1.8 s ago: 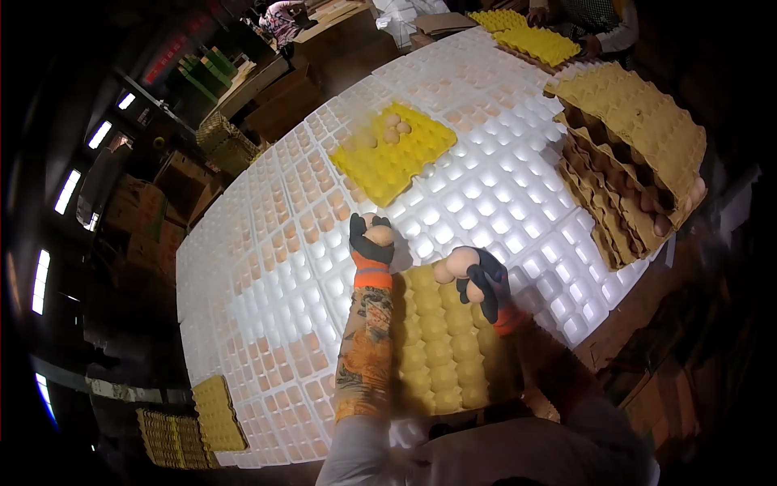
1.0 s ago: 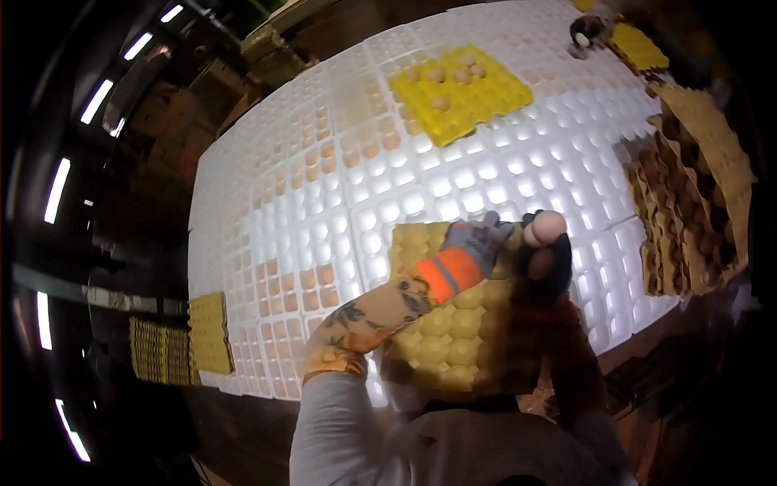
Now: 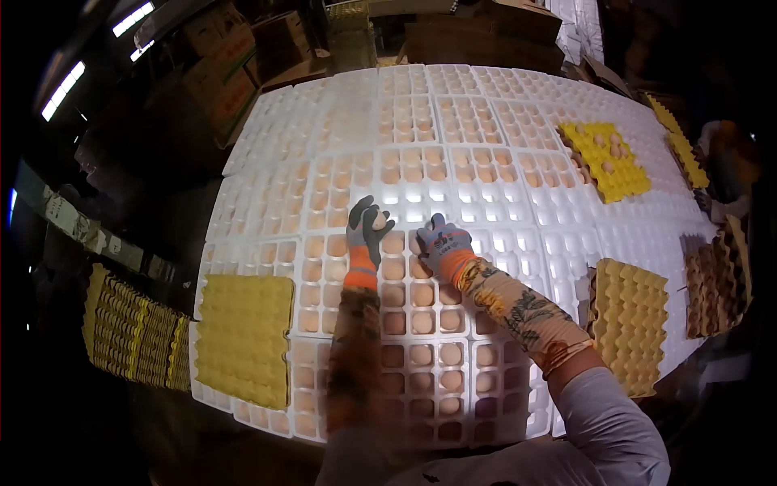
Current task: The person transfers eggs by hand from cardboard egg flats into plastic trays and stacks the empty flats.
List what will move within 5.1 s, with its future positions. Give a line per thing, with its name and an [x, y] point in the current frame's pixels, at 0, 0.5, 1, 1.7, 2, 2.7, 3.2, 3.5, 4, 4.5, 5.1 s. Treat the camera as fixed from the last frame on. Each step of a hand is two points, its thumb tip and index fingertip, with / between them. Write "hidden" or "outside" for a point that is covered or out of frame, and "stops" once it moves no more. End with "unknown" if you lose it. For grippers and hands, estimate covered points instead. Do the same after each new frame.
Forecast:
empty yellow cardboard egg flat: [629, 323] [629, 323] [629, 323] [638, 324] [508, 319] [229, 324] [235, 330] stops
handful of brown eggs: hidden hidden hidden hidden hidden hidden hidden hidden hidden [600, 360] [452, 267]
handful of brown eggs: hidden hidden hidden hidden hidden hidden hidden hidden hidden [628, 375] [592, 333]
left hand: [372, 209]/[370, 198] [390, 219]/[378, 200] [386, 222]/[384, 206] [600, 399]/[588, 359] [491, 425]/[471, 394] [243, 375]/[229, 369] [484, 399]/[481, 379] [578, 394]/[596, 367] [612, 386]/[602, 386] [597, 370]/[610, 345] [475, 274]/[455, 261]
right hand: [425, 256]/[428, 237] [387, 194]/[388, 180] [585, 286]/[595, 265] [670, 365]/[669, 348] [555, 396]/[579, 366] [486, 444]/[488, 423] [632, 385]/[640, 370] [630, 366]/[635, 348] [636, 384]/[640, 373] [623, 393]/[625, 381] [589, 346]/[591, 321]

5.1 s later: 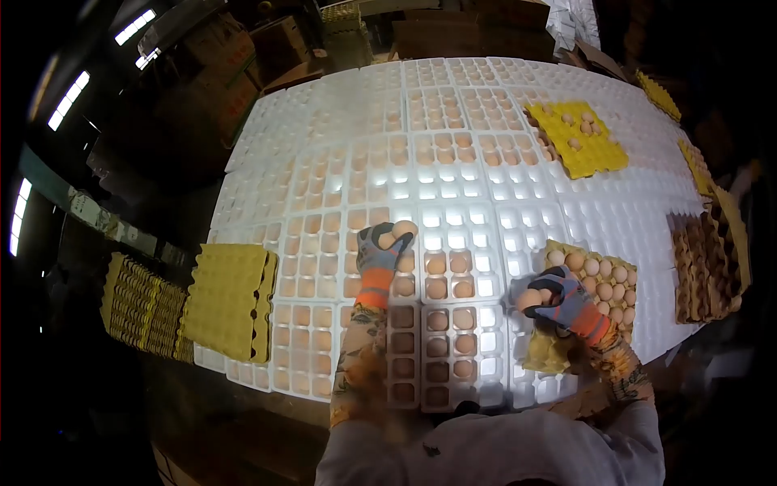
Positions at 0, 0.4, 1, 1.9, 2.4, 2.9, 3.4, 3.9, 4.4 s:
handful of brown eggs: [397, 234] [355, 187] hidden hidden hidden hidden hidden hidden hidden
handful of brown eggs: [533, 298] [394, 187] hidden hidden hidden hidden hidden hidden hidden
handful of brown eggs: hidden hidden hidden [560, 302] [566, 327] [555, 320] [528, 271] hidden hidden
handful of brown eggs: hidden hidden hidden [586, 286] [586, 286] [599, 305] [592, 285] [454, 214] hidden
left hand: [417, 240]/[401, 230] [367, 181]/[355, 173] [335, 170]/[334, 164] [551, 310]/[562, 290] [568, 328]/[566, 315] [572, 324]/[571, 298] [535, 283]/[521, 259] [431, 230]/[423, 213] [407, 230]/[407, 216]
right hand: [529, 310]/[532, 286] [396, 195]/[401, 181] [422, 146]/[416, 138] [592, 273]/[589, 259] [612, 274]/[605, 268] [618, 307]/[613, 290] [600, 301]/[600, 279] [459, 218]/[461, 203] [421, 176]/[415, 168]

